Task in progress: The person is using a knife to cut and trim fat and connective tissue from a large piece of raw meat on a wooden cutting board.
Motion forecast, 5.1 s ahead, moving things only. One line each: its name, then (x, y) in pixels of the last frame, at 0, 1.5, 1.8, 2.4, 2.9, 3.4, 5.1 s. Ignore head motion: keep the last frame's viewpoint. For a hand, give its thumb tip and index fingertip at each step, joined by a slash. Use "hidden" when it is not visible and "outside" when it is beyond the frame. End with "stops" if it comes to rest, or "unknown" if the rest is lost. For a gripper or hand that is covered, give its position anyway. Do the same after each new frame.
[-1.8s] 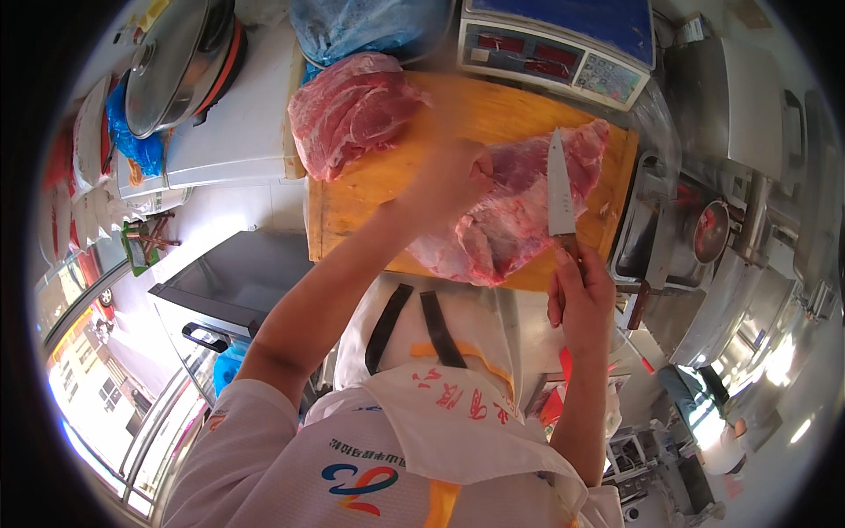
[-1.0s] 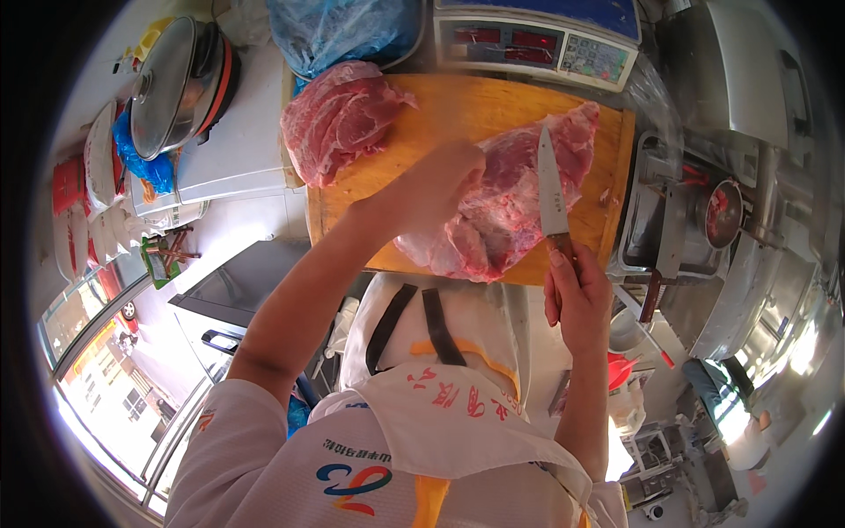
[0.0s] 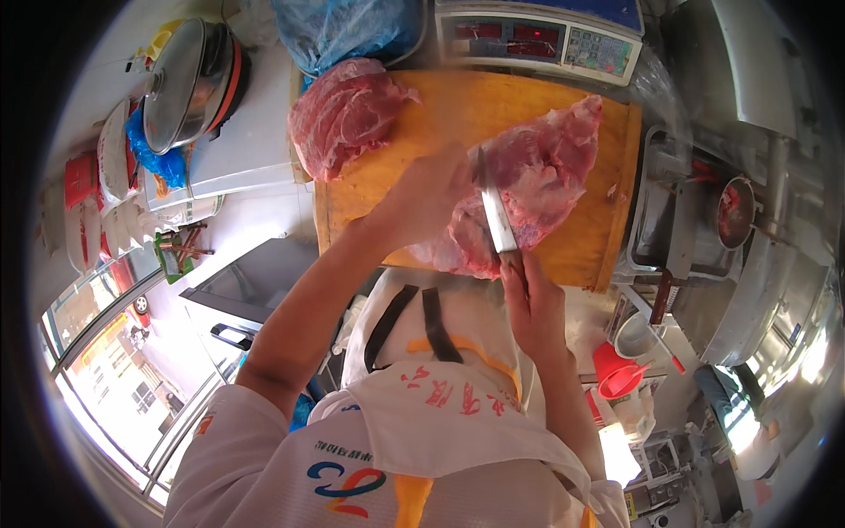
knife with wooden handle: (498, 222) (486, 215) (490, 231) (541, 224) (547, 208) (538, 220) (487, 233)
large elongated piece of raw meat: (518, 190) (508, 191) (502, 191) stops
left hand: (459, 189)/(447, 175) (427, 184)/(415, 182) (422, 181)/(406, 177) (462, 179)/(468, 163) (451, 189)/(449, 180) (457, 210)/(461, 197) (439, 218)/(442, 210)
right hand: (509, 268)/(508, 257) (504, 257)/(511, 252) (510, 273)/(514, 267) (554, 276)/(547, 273) (561, 257)/(556, 261) (551, 265)/(545, 269) (507, 276)/(503, 261)

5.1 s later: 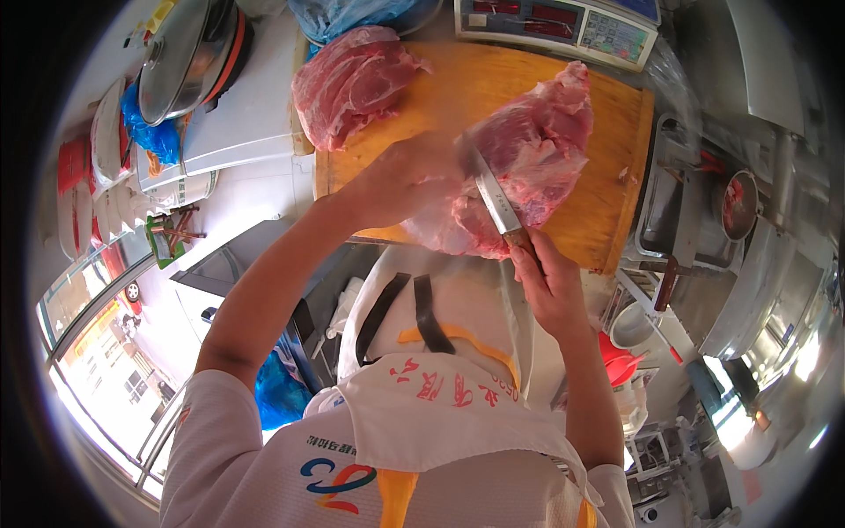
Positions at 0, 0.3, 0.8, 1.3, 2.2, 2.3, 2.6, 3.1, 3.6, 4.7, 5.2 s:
knife with wooden handle: (499, 209) (487, 205) (474, 225) (479, 239) (453, 191) (444, 214) (441, 222) (430, 230) (418, 251) (441, 194) (410, 193)
large elongated piece of raw meat: (515, 169) (510, 169) (507, 167) (501, 167) (500, 161) (499, 162) (491, 164) (485, 160) (484, 162) (516, 164) (516, 168)
left hand: (449, 190)/(452, 183) (443, 190)/(447, 183) (427, 191)/(432, 185) (417, 179)/(417, 177) (421, 165)/(406, 175) (419, 165)/(405, 173) (411, 160)/(395, 167) (397, 157)/(383, 160) (392, 153)/(381, 155) (436, 148)/(440, 148) (446, 154)/(457, 153)
right hand: (518, 253)/(514, 238) (505, 252)/(505, 242) (491, 267)/(495, 253) (493, 286)/(499, 278) (452, 236)/(461, 236) (447, 253)/(458, 251) (442, 267)/(453, 263) (431, 273)/(443, 272) (423, 288)/(435, 284) (424, 224)/(433, 230) (387, 209)/(403, 218)

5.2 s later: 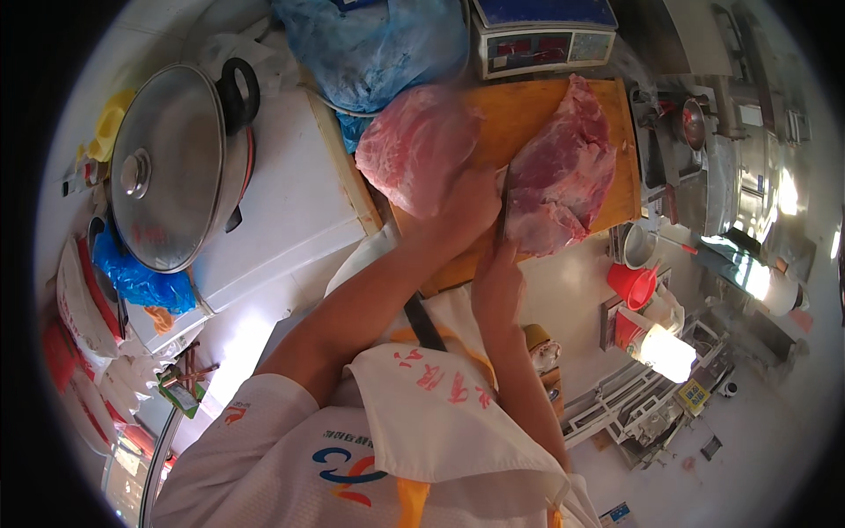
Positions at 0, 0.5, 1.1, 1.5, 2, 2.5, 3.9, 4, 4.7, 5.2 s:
knife with wooden handle: (500, 224) (493, 250) (522, 237) (568, 233) (617, 212) (557, 216) (516, 218) (511, 222) (513, 218) (513, 248)
small pale scrap of fat: hidden hidden hidden hidden hidden hidden (502, 182) (499, 184) (496, 190) (496, 199)
left hand: (498, 181)/(501, 176) (499, 185)/(497, 173) (497, 170)/(496, 170) (519, 174)/(521, 174) (546, 167)/(557, 163) (500, 167)/(507, 170) (483, 177)/(488, 179) (480, 177)/(485, 179) (481, 181)/(479, 184) (476, 195)/(480, 199)
right hand: (489, 246)/(501, 247) (483, 279)/(492, 279) (506, 271)/(514, 267) (521, 243)/(556, 247) (583, 231)/(598, 230) (553, 255)/(562, 240) (506, 250)/(515, 247) (503, 258)/(512, 254) (511, 248)/(518, 246) (511, 279)/(519, 277)

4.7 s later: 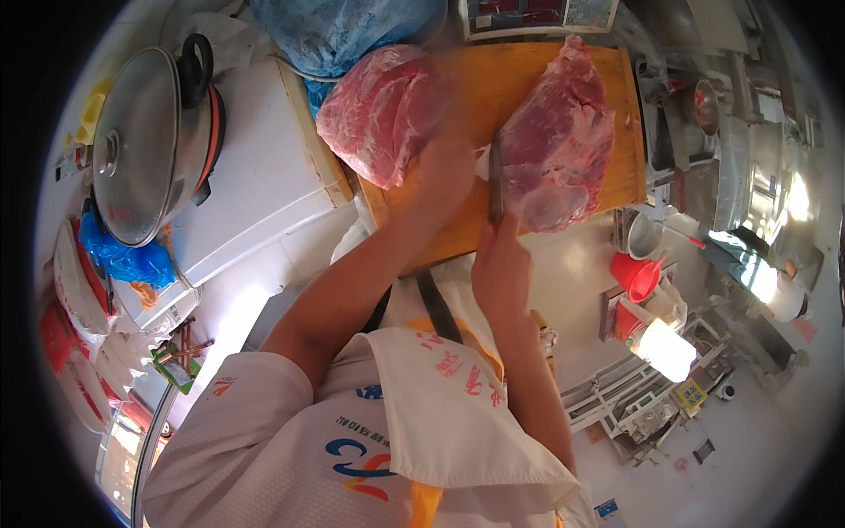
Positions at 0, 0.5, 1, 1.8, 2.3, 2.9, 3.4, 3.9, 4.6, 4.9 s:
knife with wooden handle: (495, 193) (494, 226) (496, 209) (556, 233) (570, 231) (572, 214) (576, 215) (577, 228) stops
small pale scrap of fat: (482, 164) (481, 173) (477, 175) (495, 94) (492, 87) stops
left hand: (465, 153)/(465, 157) (460, 168)/(464, 172) (455, 176)/(451, 183) (501, 119)/(490, 115) (498, 76)/(514, 67) (487, 76)/(498, 72) (518, 64)/(521, 53) (521, 176)/(522, 159) (511, 172)/(512, 158) (512, 176)/(510, 157)
right hand: (490, 226)/(500, 224) (489, 261)/(499, 259) (487, 244)/(498, 238) (538, 275)/(544, 267) (551, 271)/(553, 266) (548, 256)/(551, 250) (552, 256)/(554, 249) (554, 265)/(552, 260) stops

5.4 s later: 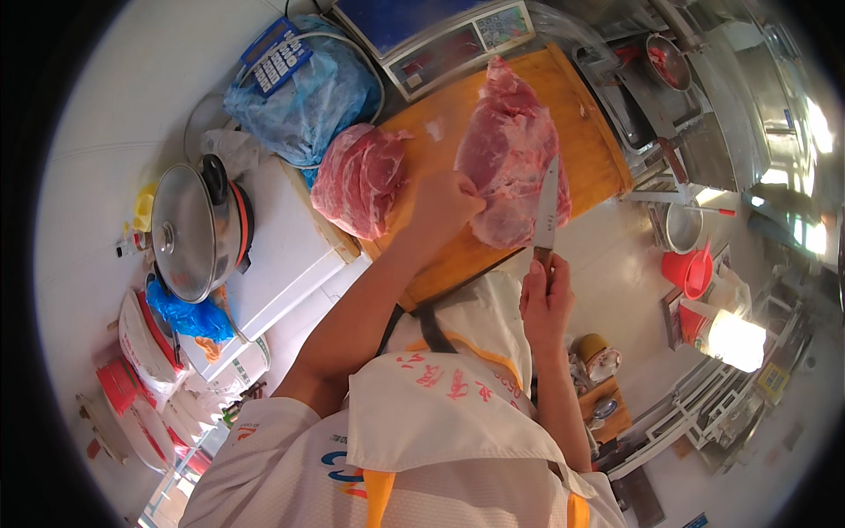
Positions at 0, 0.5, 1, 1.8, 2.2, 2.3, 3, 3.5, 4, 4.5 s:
knife with wooden handle: (545, 226) (532, 200) (489, 234) (502, 225) (477, 224) (480, 226) (489, 252) (485, 234) (488, 250) (489, 270)
thin strip of fat and membrane: hidden hidden hidden hidden hidden hidden hidden (466, 212) (457, 223) (449, 236)
left hand: (477, 204)/(472, 198) (477, 217)/(472, 213) (464, 211)/(463, 209) (464, 208)/(451, 215) (461, 209)/(461, 215) (465, 209)/(463, 217) (468, 218)/(463, 221) (472, 222)/(458, 229) (455, 230)/(447, 232) (443, 245)/(436, 245)
right hand: (536, 265)/(535, 260) (537, 245)/(535, 238) (501, 268)/(504, 258) (509, 264)/(515, 251) (489, 258)/(497, 245) (488, 256)/(496, 245) (493, 284)/(503, 270) (490, 270)/(500, 263) (491, 287)/(502, 279) (494, 299)/(504, 292)

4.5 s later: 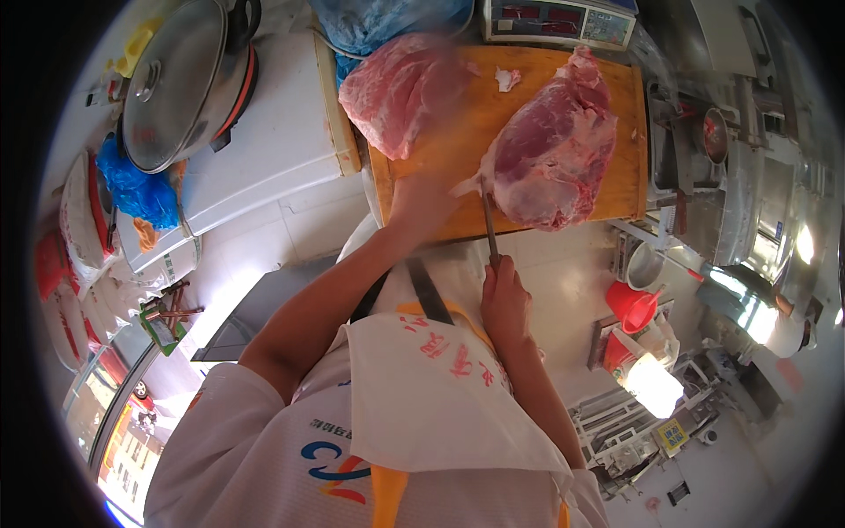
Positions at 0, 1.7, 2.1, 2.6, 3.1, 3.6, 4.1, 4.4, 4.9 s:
knife with wooden handle: (491, 238) (555, 246) (567, 239) (569, 240) (574, 243) (582, 243) (591, 238) (566, 226) (526, 194)
left hand: (455, 195)/(444, 192) (514, 69)/(518, 42) (496, 65)/(507, 63) (512, 59)/(523, 54) (519, 92)/(537, 85) (536, 200)/(549, 176) (539, 187)/(536, 172) (528, 163)/(525, 151) (533, 163)/(529, 156)
right hand: (487, 268)/(497, 265) (537, 285)/(541, 280) (551, 275)/(550, 272) (552, 276)/(551, 270) (556, 278)/(555, 272) (565, 275)/(563, 269) (574, 272)/(572, 268) (552, 264)/(548, 260) (496, 227)/(501, 226)

